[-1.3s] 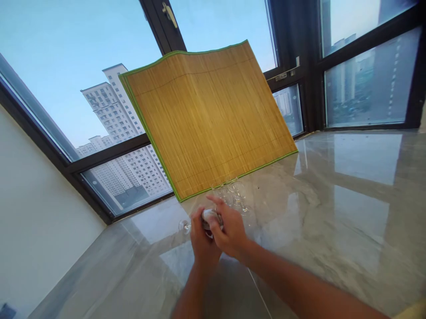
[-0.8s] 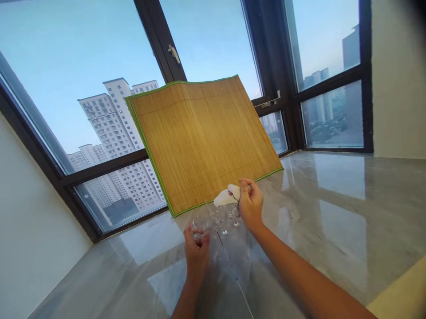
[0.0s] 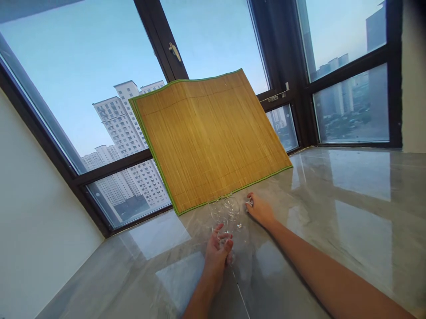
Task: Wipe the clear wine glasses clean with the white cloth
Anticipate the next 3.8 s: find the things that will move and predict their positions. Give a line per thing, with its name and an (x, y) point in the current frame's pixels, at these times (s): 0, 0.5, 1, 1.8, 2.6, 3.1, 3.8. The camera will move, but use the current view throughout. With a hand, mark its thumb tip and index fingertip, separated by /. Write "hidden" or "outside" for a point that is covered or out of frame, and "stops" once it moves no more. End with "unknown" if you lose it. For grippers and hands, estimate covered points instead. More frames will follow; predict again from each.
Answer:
clear wine glass: (222, 239) (218, 234) (219, 233) (218, 235) (220, 230) (217, 230) (216, 229)
left hand: (231, 236)/(223, 225) (231, 252)/(227, 239) (237, 255)/(232, 237) (236, 256)/(231, 234) (238, 248)/(233, 227) (234, 247)/(230, 228) (235, 248)/(230, 229)

